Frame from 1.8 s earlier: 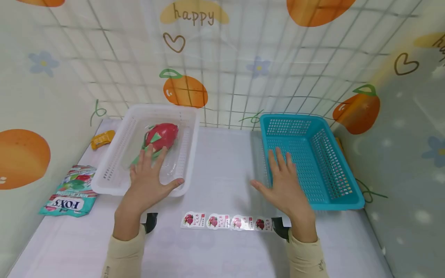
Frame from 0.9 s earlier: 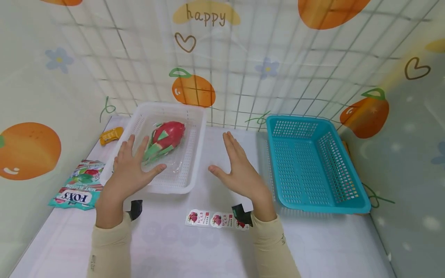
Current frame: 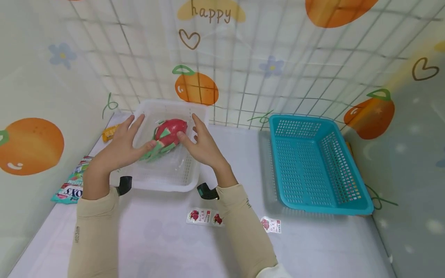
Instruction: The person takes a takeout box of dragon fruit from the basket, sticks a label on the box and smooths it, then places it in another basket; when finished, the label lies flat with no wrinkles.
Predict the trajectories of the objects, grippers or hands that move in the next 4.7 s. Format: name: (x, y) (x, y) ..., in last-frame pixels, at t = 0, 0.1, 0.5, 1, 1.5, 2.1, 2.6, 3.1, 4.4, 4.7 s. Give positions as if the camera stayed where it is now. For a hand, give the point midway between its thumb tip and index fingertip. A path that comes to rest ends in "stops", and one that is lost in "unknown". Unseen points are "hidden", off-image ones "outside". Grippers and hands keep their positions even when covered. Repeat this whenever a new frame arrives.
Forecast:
clear takeout box with dragon fruit: (165, 141) (165, 141) (165, 141) (165, 141) (166, 141) (166, 141) (167, 139) (166, 137) (198, 136) (212, 139)
left hand: (148, 129) (149, 125) (153, 123) (157, 128) (156, 132) (157, 135) (156, 134) (154, 132) (184, 128) (198, 131)
right hand: (184, 124) (183, 121) (180, 119) (179, 122) (179, 127) (180, 132) (180, 131) (179, 129) (218, 122) (232, 127)

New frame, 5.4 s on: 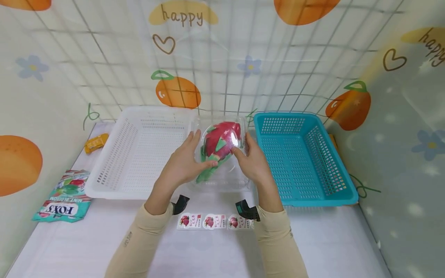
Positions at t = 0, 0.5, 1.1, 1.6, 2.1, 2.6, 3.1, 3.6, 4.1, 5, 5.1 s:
left hand: (207, 146) (212, 152) (212, 155) (211, 154) (212, 155) (212, 154) (212, 152) (189, 151) (167, 177) (173, 224) (174, 223)
right hand: (239, 139) (241, 144) (240, 149) (238, 149) (238, 149) (238, 149) (239, 148) (243, 154) (255, 182) (267, 220) (268, 221)

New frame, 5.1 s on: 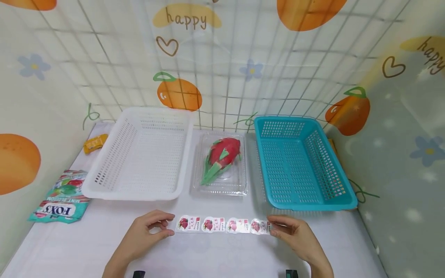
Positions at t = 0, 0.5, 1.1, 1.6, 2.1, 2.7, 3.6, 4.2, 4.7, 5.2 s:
strip of dragon fruit labels: (224, 225) (224, 225) (225, 225) (225, 226) (226, 227) (225, 228) (231, 202) stops
single dragon fruit label sticker: (188, 224) (188, 224) (189, 223) (189, 225) (188, 226) (190, 223) (216, 175) (226, 163) (229, 163) (231, 168)
left hand: (173, 225) (177, 221) (181, 223) (180, 224) (178, 226) (179, 222) (208, 166) (225, 152) (227, 153) (231, 158)
right hand: (267, 224) (270, 222) (265, 222) (265, 223) (265, 223) (264, 232) (250, 239) (224, 240) (230, 221) (244, 168)

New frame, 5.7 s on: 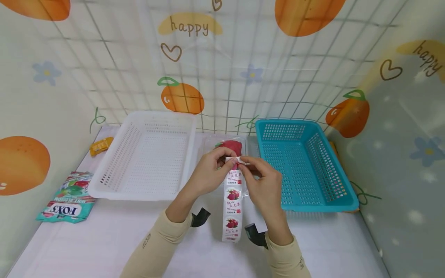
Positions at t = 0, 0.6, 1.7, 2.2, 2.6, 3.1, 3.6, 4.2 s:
strip of dragon fruit labels: (233, 200) (235, 200) (233, 202) (229, 208) (224, 225) (205, 233) (199, 243) (199, 243)
single dragon fruit label sticker: (235, 171) (237, 171) (236, 177) (231, 180) (229, 180) (229, 180) (229, 179) (227, 174)
left hand: (235, 160) (234, 158) (231, 159) (227, 168) (223, 186) (220, 193) (219, 182) (223, 184)
right hand: (238, 162) (240, 162) (240, 171) (239, 176) (239, 176) (239, 175) (237, 174) (232, 165)

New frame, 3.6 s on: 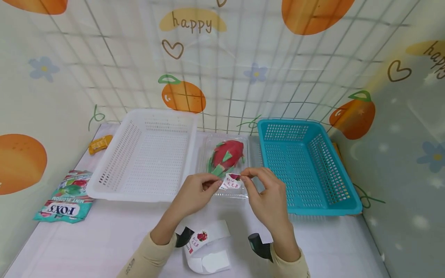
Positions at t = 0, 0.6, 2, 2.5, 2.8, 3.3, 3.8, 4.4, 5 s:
single dragon fruit label sticker: (232, 181) (229, 176) (226, 157) stops
left hand: (220, 184) (225, 186) (221, 168) stops
right hand: (240, 176) (234, 168) (229, 150) stops

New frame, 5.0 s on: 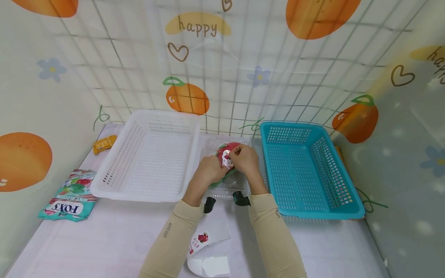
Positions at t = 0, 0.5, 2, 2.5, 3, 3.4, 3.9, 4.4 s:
right hand: (233, 154) (229, 153) (232, 162) (233, 160) (241, 157) (238, 164) (236, 170) (234, 175)

